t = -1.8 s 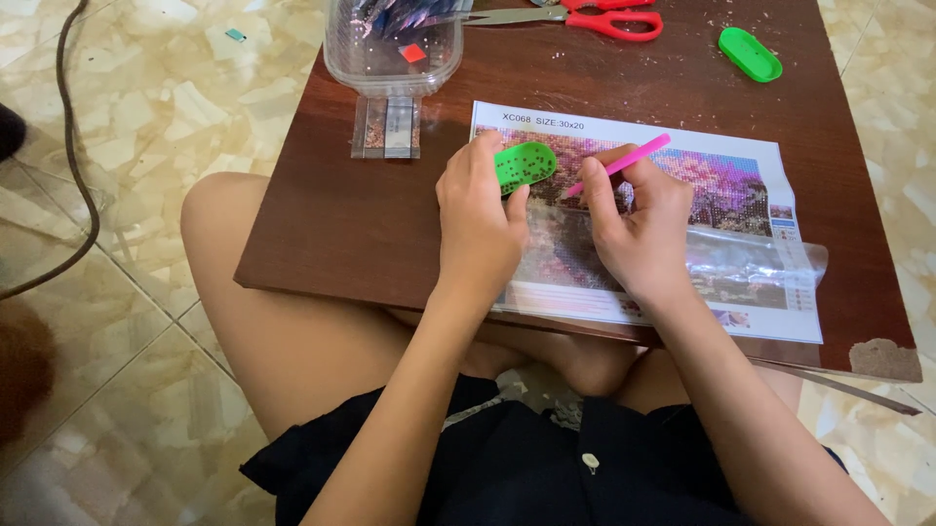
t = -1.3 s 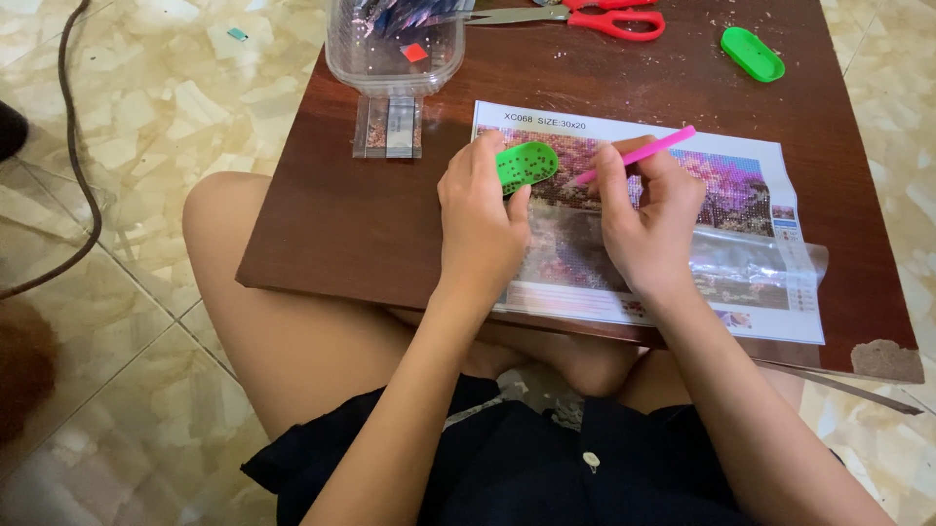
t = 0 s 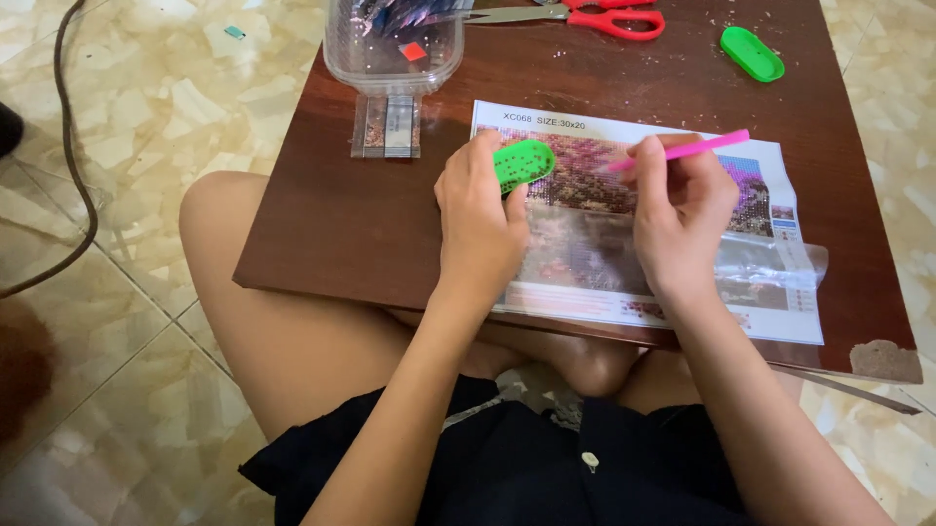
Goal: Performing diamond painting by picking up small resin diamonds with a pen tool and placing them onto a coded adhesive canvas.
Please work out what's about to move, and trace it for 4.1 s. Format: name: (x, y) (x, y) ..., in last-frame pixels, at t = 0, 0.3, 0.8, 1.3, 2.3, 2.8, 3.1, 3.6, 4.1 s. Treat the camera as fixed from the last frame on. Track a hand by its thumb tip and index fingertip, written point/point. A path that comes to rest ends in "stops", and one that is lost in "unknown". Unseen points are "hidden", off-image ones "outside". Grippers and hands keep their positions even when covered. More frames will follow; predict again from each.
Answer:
pink diamond painting pen: (674, 152) (682, 162) (666, 165) (722, 167) (786, 172) (791, 184) stops
right hand: (651, 139)/(631, 152) (662, 148)/(640, 162) (648, 150)/(627, 167) (712, 147)/(683, 167) (774, 151)/(751, 167) (779, 165)/(766, 193) (779, 167)/(758, 188) stops

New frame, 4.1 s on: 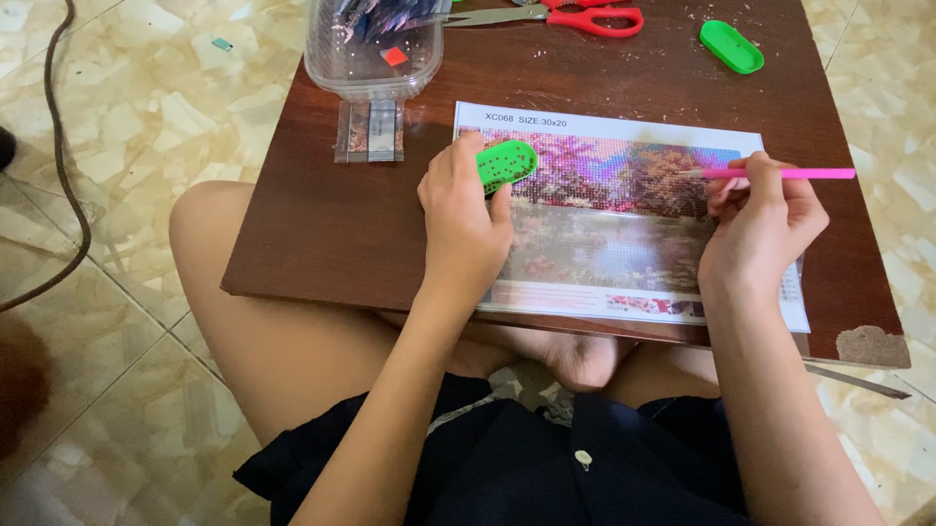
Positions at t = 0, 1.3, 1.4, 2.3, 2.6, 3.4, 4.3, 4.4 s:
pink diamond painting pen: (768, 174) (664, 147) (628, 144) (602, 154) (669, 142) (637, 166) (627, 206) (622, 216)
green tray with dark resin diamonds: (500, 164) (501, 164) (500, 165) (499, 166) (499, 165) (482, 161) (468, 152) (466, 151)
left hand: (501, 193)/(484, 142) (504, 189)/(481, 142) (505, 190)/(481, 144) (503, 193)/(479, 144) (503, 192)/(481, 144) (491, 188)/(464, 152) (478, 178)/(448, 144) (476, 179)/(443, 142)
right hand: (753, 158)/(736, 175) (636, 135)/(619, 157) (611, 133)/(594, 150) (583, 143)/(571, 161) (650, 131)/(629, 153) (615, 156)/(598, 175) (595, 200)/(582, 218) (599, 208)/(584, 225)

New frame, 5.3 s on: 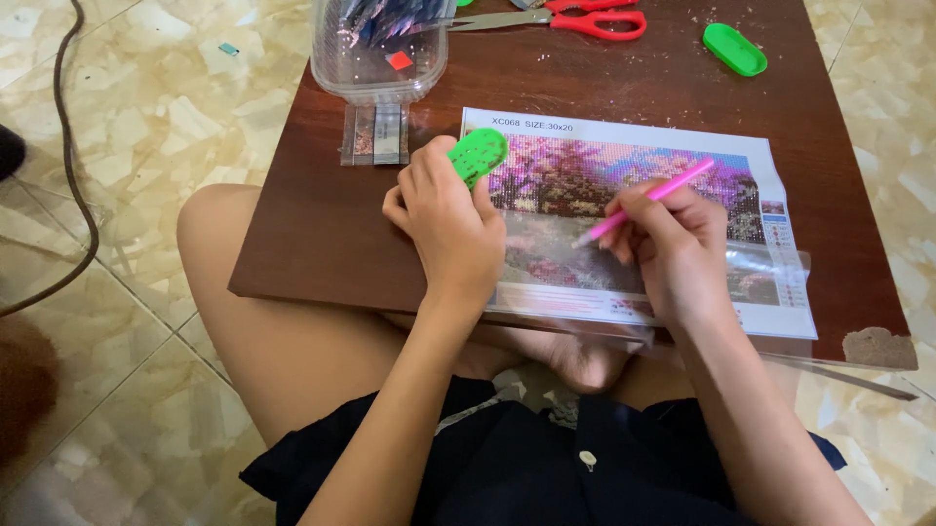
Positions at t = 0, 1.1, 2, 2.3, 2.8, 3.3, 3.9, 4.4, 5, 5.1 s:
pink diamond painting pen: (643, 203) (565, 154) (539, 157) (560, 168) (562, 179) (558, 181) (618, 170) (665, 172) (663, 171) (644, 169)
green tray with dark resin diamonds: (475, 155) (475, 180) (473, 180) (470, 180) stops
left hand: (485, 183)/(454, 148) (483, 208)/(451, 164) (479, 208)/(450, 167) stops
right hand: (623, 191)/(607, 208) (542, 145)/(529, 161) (521, 146)/(511, 160) (543, 154)/(527, 170) (541, 172)/(528, 185) (536, 173)/(525, 184) (605, 152)/(581, 168) (653, 155)/(629, 168) (656, 151)/(631, 165) (631, 151)/(608, 164)

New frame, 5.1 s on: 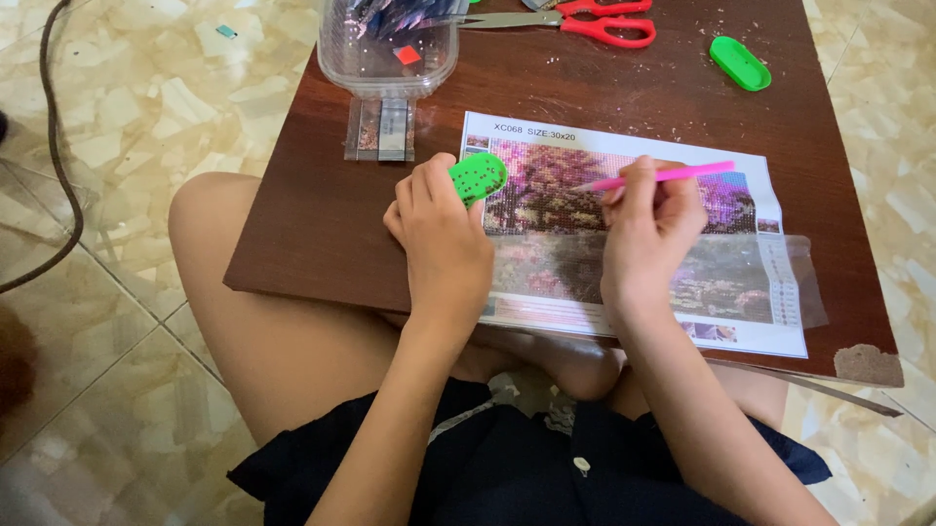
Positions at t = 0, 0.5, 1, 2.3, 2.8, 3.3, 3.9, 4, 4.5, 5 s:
pink diamond painting pen: (654, 177) (612, 180) (598, 180) (561, 161) (546, 161) (546, 162) (615, 181) (608, 183) (591, 187) (599, 162)
right hand: (642, 158)/(619, 170) (602, 168)/(583, 187) (579, 173)/(568, 187) (551, 147)/(530, 160) (533, 148)/(521, 161) (531, 148)/(519, 163) (603, 170)/(584, 178) (591, 171)/(574, 181) (572, 176)/(557, 187) (583, 152)/(563, 161)

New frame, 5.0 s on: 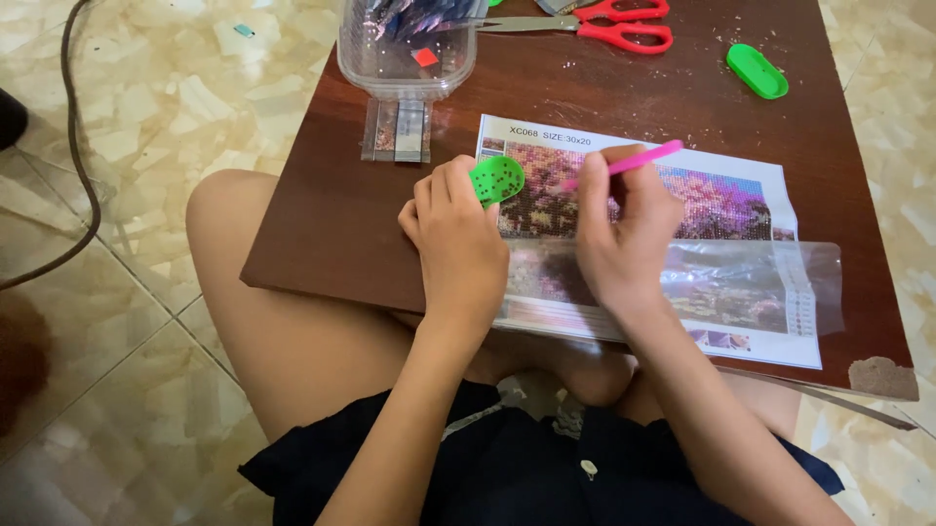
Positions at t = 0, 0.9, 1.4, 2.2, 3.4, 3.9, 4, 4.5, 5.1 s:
pink diamond painting pen: (619, 167) (573, 155) (624, 199) (630, 195) (557, 165) (621, 173) (620, 184) (591, 199) (576, 205)
right hand: (603, 157)/(582, 165) (553, 143)/(543, 153) (608, 186)/(594, 194) (615, 183)/(598, 193) (537, 153)/(531, 167) (598, 158)/(581, 169) (603, 171)/(585, 180) (564, 187)/(552, 199) (551, 197)/(549, 205)

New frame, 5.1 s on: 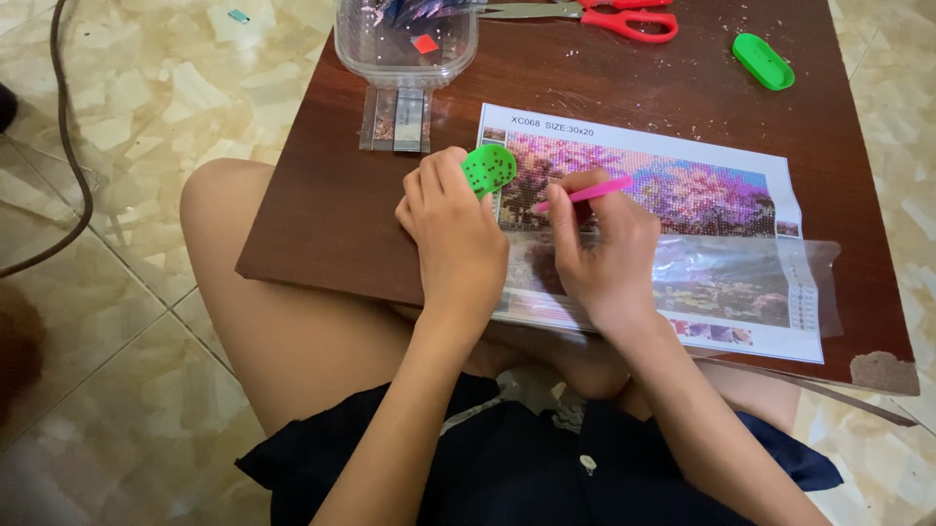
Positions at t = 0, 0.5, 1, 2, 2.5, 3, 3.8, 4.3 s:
pink diamond painting pen: (581, 196) (647, 178) (693, 184) (693, 197) (675, 64) (624, 1) (625, 1) (618, 128)
right hand: (555, 187)/(553, 195) (628, 158)/(605, 175) (689, 163)/(662, 178) (689, 177)/(663, 193) (651, 48)/(631, 56) (601, 1)/(603, 18) outside/(606, 19) (583, 127)/(579, 131)

